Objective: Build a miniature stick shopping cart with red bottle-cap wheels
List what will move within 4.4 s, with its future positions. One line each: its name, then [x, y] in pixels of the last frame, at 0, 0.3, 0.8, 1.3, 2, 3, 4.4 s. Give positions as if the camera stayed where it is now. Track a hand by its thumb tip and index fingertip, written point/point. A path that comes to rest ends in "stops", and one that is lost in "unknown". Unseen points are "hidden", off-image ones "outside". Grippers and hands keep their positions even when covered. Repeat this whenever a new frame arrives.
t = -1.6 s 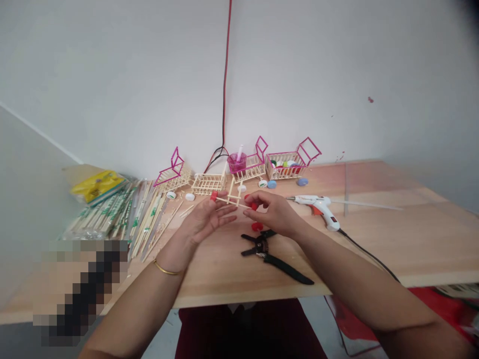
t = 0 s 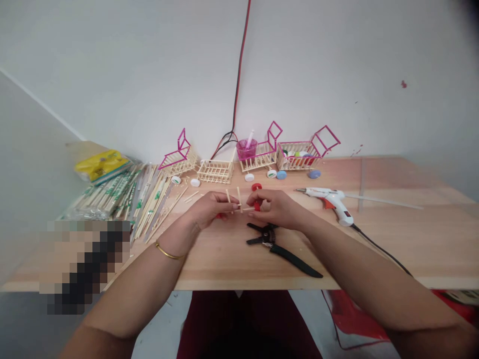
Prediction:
stick frame with axle and red bottle-cap wheels: [236, 205] [238, 205] [243, 211] [236, 205] [241, 187] [244, 198] [235, 191]
left hand: [240, 208]/[239, 205] [244, 210]/[243, 208] [248, 215]/[249, 214] [242, 206]/[240, 206] [240, 192]/[241, 191] [245, 202]/[247, 199] [240, 197]/[236, 194]
right hand: [250, 214]/[250, 208] [250, 207]/[247, 208] [245, 207]/[244, 203] [252, 213]/[252, 211] [248, 198]/[253, 199] [252, 190]/[257, 197] [286, 179]/[290, 177]

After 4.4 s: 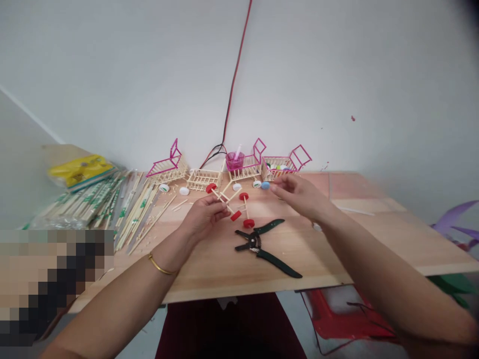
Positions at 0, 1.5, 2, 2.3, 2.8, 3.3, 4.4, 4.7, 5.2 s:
white hot glue gun: hidden [272, 189] [267, 197] [266, 198] [264, 199] [267, 197] [263, 198] [265, 197] [304, 211]
right hand: [270, 189]/[273, 188] [265, 203]/[261, 204] [259, 210]/[260, 213] [258, 210]/[258, 213] [256, 210]/[257, 216] [257, 209]/[260, 213] [255, 209]/[258, 216] [256, 209]/[259, 213] [301, 219]/[307, 224]

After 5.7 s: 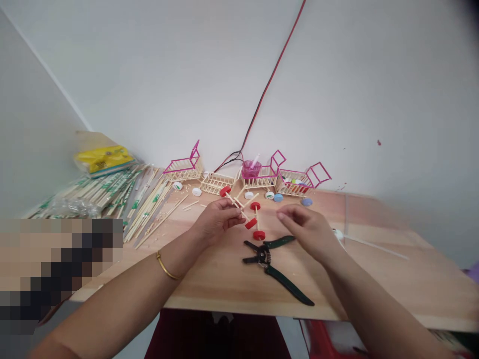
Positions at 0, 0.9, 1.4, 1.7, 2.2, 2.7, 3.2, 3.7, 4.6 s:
stick frame with axle and red bottle-cap wheels: [239, 204] [243, 205] [243, 206] [244, 206] [244, 206] [244, 206] [246, 209] [247, 210] [248, 215]
left hand: [244, 211]/[240, 209] [250, 213]/[249, 208] [243, 201]/[245, 208] [244, 202]/[245, 208] [243, 202]/[246, 209] [242, 203]/[245, 208] [239, 202]/[248, 209] [237, 199]/[246, 210] [249, 212]/[247, 217]
right hand: [278, 214]/[278, 216] [246, 210]/[249, 214] [245, 211]/[247, 212] [248, 211]/[249, 213] [247, 211]/[248, 212] [246, 213]/[248, 213] [257, 202]/[254, 209] [259, 201]/[259, 208] [259, 203]/[256, 202]

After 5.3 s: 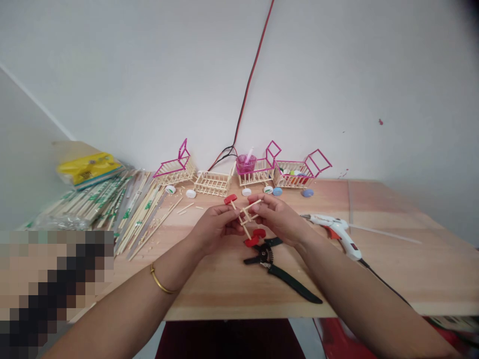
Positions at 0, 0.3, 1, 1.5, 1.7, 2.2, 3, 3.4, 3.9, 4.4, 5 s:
stick frame with axle and red bottle-cap wheels: [244, 216] [243, 216] [242, 214] [241, 209] [242, 209] [242, 209] [240, 213] [240, 214] [230, 215] [232, 218] [236, 219]
left hand: [245, 211]/[244, 217] [244, 210]/[244, 215] [242, 209]/[243, 214] [239, 205]/[241, 210] [241, 207]/[243, 212] [240, 207]/[242, 211] [240, 206]/[237, 211] [242, 209]/[239, 209] [232, 205]/[234, 206] [236, 210]/[236, 209] [243, 214]/[239, 215]
right hand: [250, 207]/[248, 202] [247, 217]/[249, 219] [245, 216]/[249, 220] [247, 210]/[249, 217] [247, 211]/[249, 216] [246, 210]/[250, 218] [243, 212]/[242, 218] [245, 213]/[244, 218] [270, 191]/[268, 193] [262, 195]/[260, 202] [251, 205]/[252, 216]

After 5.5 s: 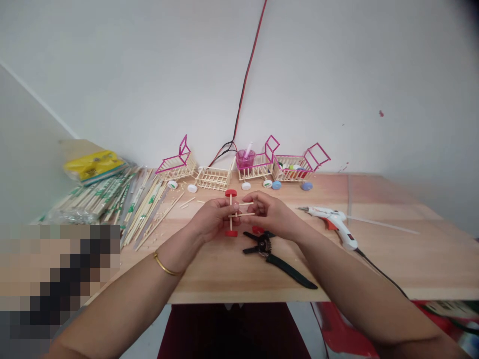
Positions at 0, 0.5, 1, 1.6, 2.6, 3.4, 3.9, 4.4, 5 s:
single stick axle with two red bottle-cap wheels: [257, 223] [257, 223] [257, 223] [257, 223] [257, 223] [257, 223] [256, 215] [255, 214] [252, 211]
left hand: [243, 207]/[239, 209] [243, 208]/[241, 210] [242, 210]/[238, 210] [241, 210]/[238, 211] [236, 198]/[240, 207] [245, 214]/[239, 212] [238, 210]/[236, 211] [238, 213]/[237, 213] [233, 212]/[235, 215]
right hand: [243, 219]/[243, 203] [243, 218]/[238, 209] [243, 220]/[239, 210] [242, 221]/[239, 211] [244, 214]/[243, 204] [243, 212]/[244, 202] [255, 204]/[255, 203] [253, 219]/[248, 212] [247, 211]/[249, 202]

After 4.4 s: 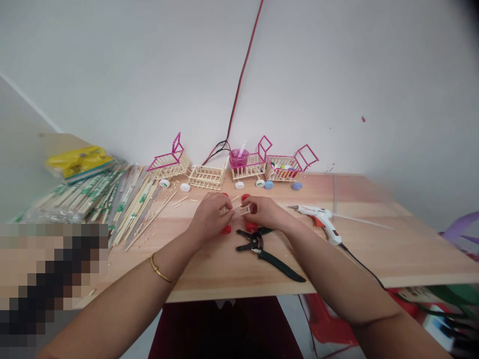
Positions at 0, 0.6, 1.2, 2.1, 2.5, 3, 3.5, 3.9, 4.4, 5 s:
single stick axle with two red bottle-cap wheels: [249, 212] [246, 210] [243, 211] [239, 212] [239, 211] [237, 212] [237, 211] [236, 212] stops
right hand: [246, 217]/[242, 210] [241, 210]/[242, 201] [239, 215]/[241, 204] [240, 213]/[238, 206] [240, 211]/[236, 205] [238, 212]/[235, 205] [237, 211]/[235, 205] stops

